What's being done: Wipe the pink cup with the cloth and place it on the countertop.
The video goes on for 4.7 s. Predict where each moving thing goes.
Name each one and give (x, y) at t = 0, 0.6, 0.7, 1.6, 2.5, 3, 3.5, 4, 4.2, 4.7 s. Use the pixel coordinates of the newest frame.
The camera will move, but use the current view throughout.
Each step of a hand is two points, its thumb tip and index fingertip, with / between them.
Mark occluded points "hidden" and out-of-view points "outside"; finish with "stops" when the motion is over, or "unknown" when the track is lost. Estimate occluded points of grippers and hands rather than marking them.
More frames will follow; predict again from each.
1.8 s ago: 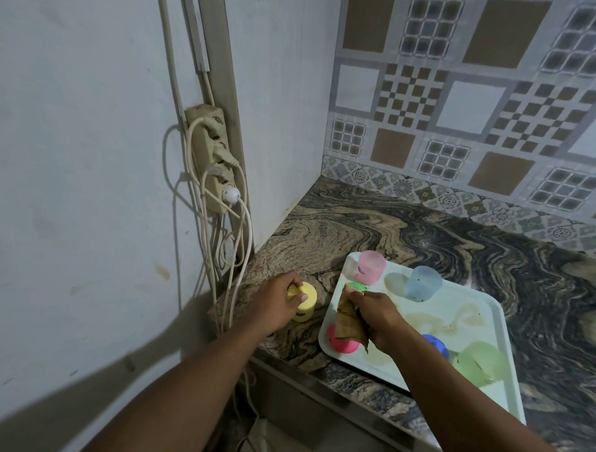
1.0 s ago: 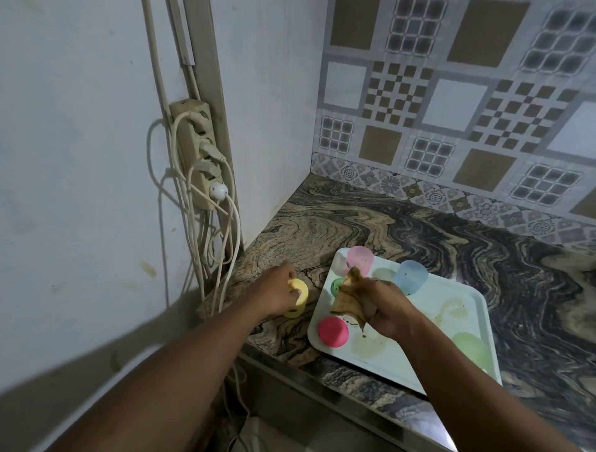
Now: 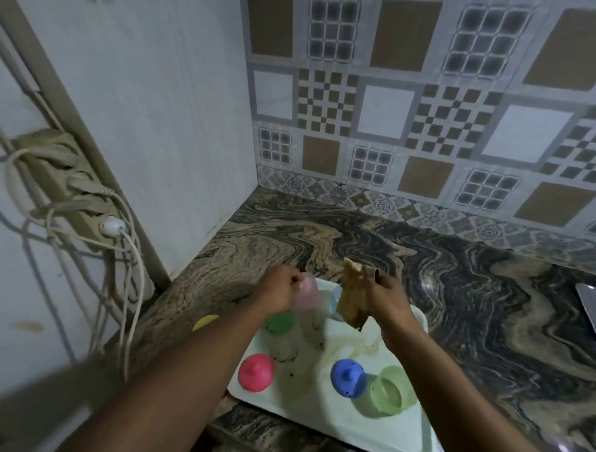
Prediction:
stained yellow-brown cloth: (355, 294) (299, 290) (306, 282) (323, 270) (328, 226) (337, 235) (331, 216) (335, 222) (340, 216) (339, 216)
translucent pink cup: (305, 292) (302, 258) (305, 253) (330, 245) (323, 246) (305, 239) (325, 234) stops
left hand: (296, 285)/(300, 287) (302, 240)/(285, 261) (305, 237)/(296, 245) (323, 233)/(317, 245) (320, 241)/(319, 226) (288, 214)/(297, 230) (326, 220)/(321, 221) (333, 239)/(321, 218) (326, 214)/(314, 223) (329, 231)/(322, 220)
right hand: (361, 279)/(351, 278) (312, 242)/(287, 252) (318, 239)/(297, 246) (344, 230)/(316, 241) (338, 227)/(318, 230) (344, 225)/(338, 223) (337, 205)/(313, 224) (341, 216)/(321, 230) (349, 211)/(330, 227) (348, 209)/(333, 229)

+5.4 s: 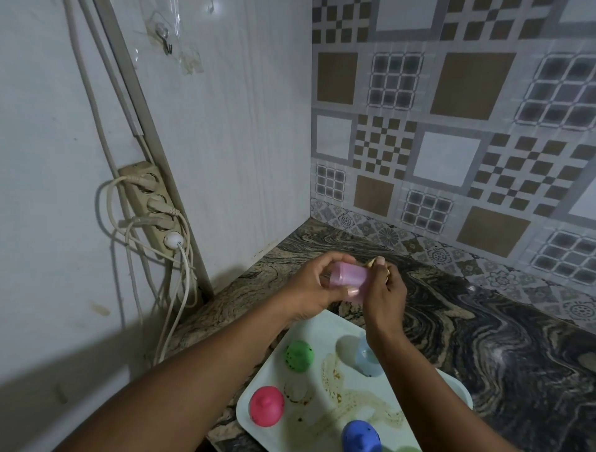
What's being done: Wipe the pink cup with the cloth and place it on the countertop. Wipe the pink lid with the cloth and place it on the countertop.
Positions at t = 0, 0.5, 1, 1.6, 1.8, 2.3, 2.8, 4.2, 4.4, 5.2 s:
stained yellow-brown cloth: (374, 266) (335, 264) (303, 305) (293, 336) (317, 329) (322, 363) (326, 357) (298, 312) (302, 315) (306, 308)
translucent pink cup: (349, 281) (294, 279) (235, 277) (235, 313) (226, 314) (200, 315) stops
bright pink lid: (266, 405) (266, 405) (266, 405) (266, 405) (266, 405) (276, 413) (286, 396) (293, 296) (286, 297) (298, 290)
left hand: (357, 291)/(355, 263) (316, 293)/(312, 258) (278, 296)/(280, 262) (273, 336)/(280, 295) (276, 346)/(293, 324) (269, 409)/(264, 389) (273, 382)/(272, 381) (277, 298)/(288, 290) (262, 300)/(281, 290) (284, 294)/(289, 292)
right hand: (382, 257)/(366, 273) (347, 259)/(328, 266) (315, 278)/(297, 295) (310, 311)/(289, 331) (332, 308)/(315, 320) (331, 367)/(317, 361) (337, 352)/(329, 348) (309, 300)/(305, 291) (315, 305)/(308, 296) (318, 293)/(316, 288)

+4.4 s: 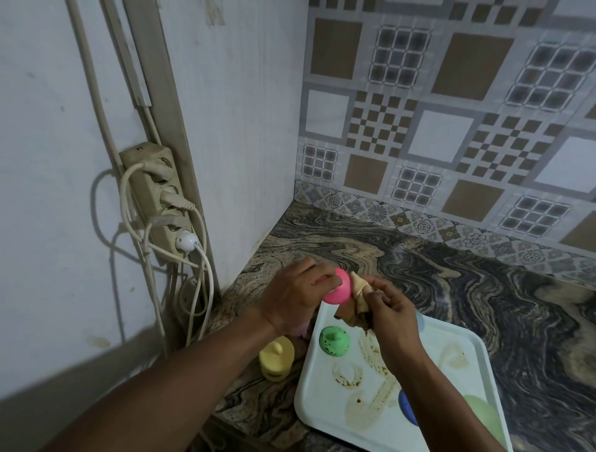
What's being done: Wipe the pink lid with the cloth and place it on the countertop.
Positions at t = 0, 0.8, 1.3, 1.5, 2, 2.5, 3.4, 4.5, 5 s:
stained yellow-brown cloth: (356, 301) (362, 293) (353, 294) (359, 267) (349, 271) (349, 255) (346, 266) (354, 251) (347, 263)
bright pink lid: (336, 286) (343, 277) (330, 284) (331, 275) (331, 272) (330, 273) (330, 269) (341, 262) (337, 267)
left hand: (319, 293)/(336, 280) (338, 283)/(337, 280) (324, 288)/(325, 283) (323, 280)/(325, 276) (335, 269)/(334, 264) (327, 272)/(332, 267) (328, 270)/(330, 255) (336, 260)/(340, 257) (338, 265)/(346, 271)
right hand: (368, 289)/(358, 281) (374, 277)/(367, 272) (364, 290)/(349, 280) (366, 273)/(360, 250) (350, 269)/(345, 258) (359, 264)/(348, 247) (358, 274)/(344, 256) (353, 259)/(350, 245) (347, 272)/(343, 250)

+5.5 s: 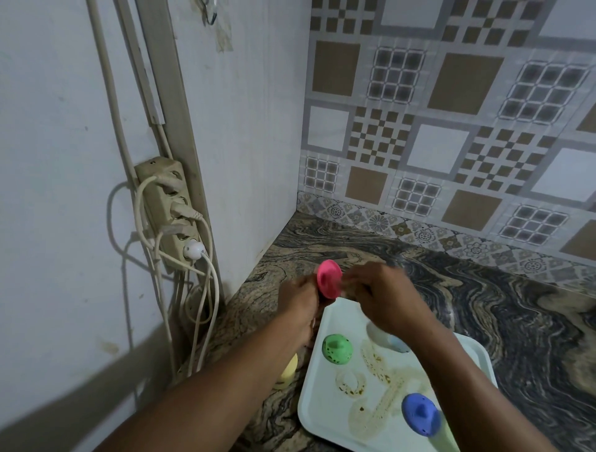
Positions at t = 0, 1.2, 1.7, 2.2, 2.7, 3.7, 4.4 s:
stained yellow-brown cloth: (348, 286) (339, 286) (351, 302) (334, 280) (343, 294) (351, 291) (336, 337)
bright pink lid: (329, 279) (320, 268) (325, 283) (315, 278) (307, 265) (331, 274) (303, 315)
left hand: (324, 282)/(331, 284) (310, 252)/(310, 262) (321, 264)/(322, 272) (309, 268)/(311, 270) (298, 257)/(300, 259) (330, 271)/(331, 257) (306, 312)/(305, 308)
right hand: (358, 280)/(338, 275) (344, 256)/(331, 269) (344, 276)/(343, 290) (336, 285)/(323, 281) (349, 291)/(340, 286) (350, 264)/(336, 271) (337, 322)/(329, 324)

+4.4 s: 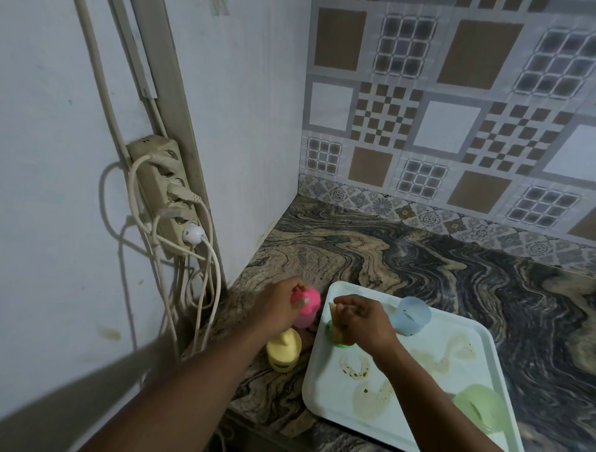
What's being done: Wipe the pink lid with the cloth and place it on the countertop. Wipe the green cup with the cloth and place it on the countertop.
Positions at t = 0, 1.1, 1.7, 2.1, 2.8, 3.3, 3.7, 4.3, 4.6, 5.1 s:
stained yellow-brown cloth: (340, 322) (402, 309) (538, 371) (526, 367) (507, 373) (532, 324) (527, 345) (538, 307) (540, 302) (534, 330)
bright pink lid: (306, 299) hidden (326, 310) stops
translucent green cup: (481, 408) (481, 408) (584, 420) outside outside outside outside outside outside outside
left hand: (309, 297)/(308, 292) (348, 292)/(343, 277) (505, 424)/(494, 410) (471, 347)/(481, 357) (503, 338)/(499, 349) (521, 318)/(510, 325) (507, 324)/(511, 329) (536, 317)/(527, 331) (541, 318)/(510, 312) (500, 290)/(509, 312)
right hand: (341, 306)/(333, 308) (407, 295)/(398, 300) (550, 361)/(531, 362) (519, 380)/(525, 361) (512, 328)/(484, 341) (543, 312)/(514, 320) (526, 309)/(495, 316) (563, 306)/(523, 308) (551, 301)/(531, 304) (547, 317)/(523, 310)

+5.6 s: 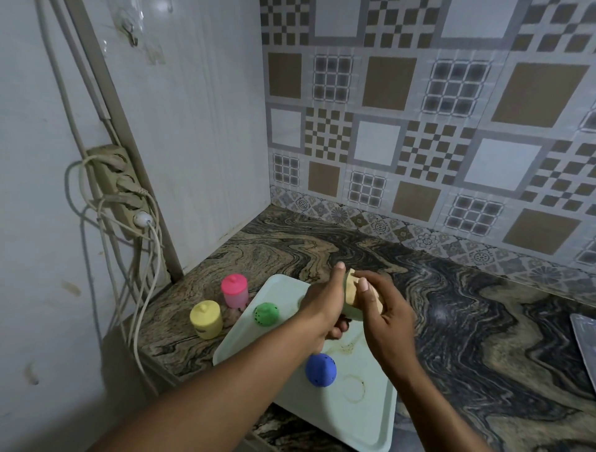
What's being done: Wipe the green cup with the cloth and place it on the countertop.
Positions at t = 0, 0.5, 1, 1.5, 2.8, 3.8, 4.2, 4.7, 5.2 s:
stained yellow-brown cloth: (358, 292) (348, 282) (355, 269) (351, 266) (337, 281) (333, 279) (341, 282) (342, 275) (345, 276)
translucent green cup: (350, 298) (343, 290) (343, 284) (342, 283) (332, 289) (326, 286) (330, 283) (331, 287) (327, 288)
left hand: (342, 260)/(357, 298) (336, 254)/(340, 267) (342, 268)/(341, 262) (338, 257)/(336, 265) (339, 296)/(334, 267) (333, 254)/(333, 269) (315, 246)/(324, 258) (328, 261)/(324, 266) (330, 282)/(326, 271)
right hand: (365, 283)/(355, 276) (356, 278)/(347, 266) (364, 260)/(345, 264) (362, 258)/(347, 264) (346, 274)/(332, 268) (343, 277)/(329, 268) (356, 266)/(333, 275) (351, 269)/(336, 273) (352, 269)/(331, 279)

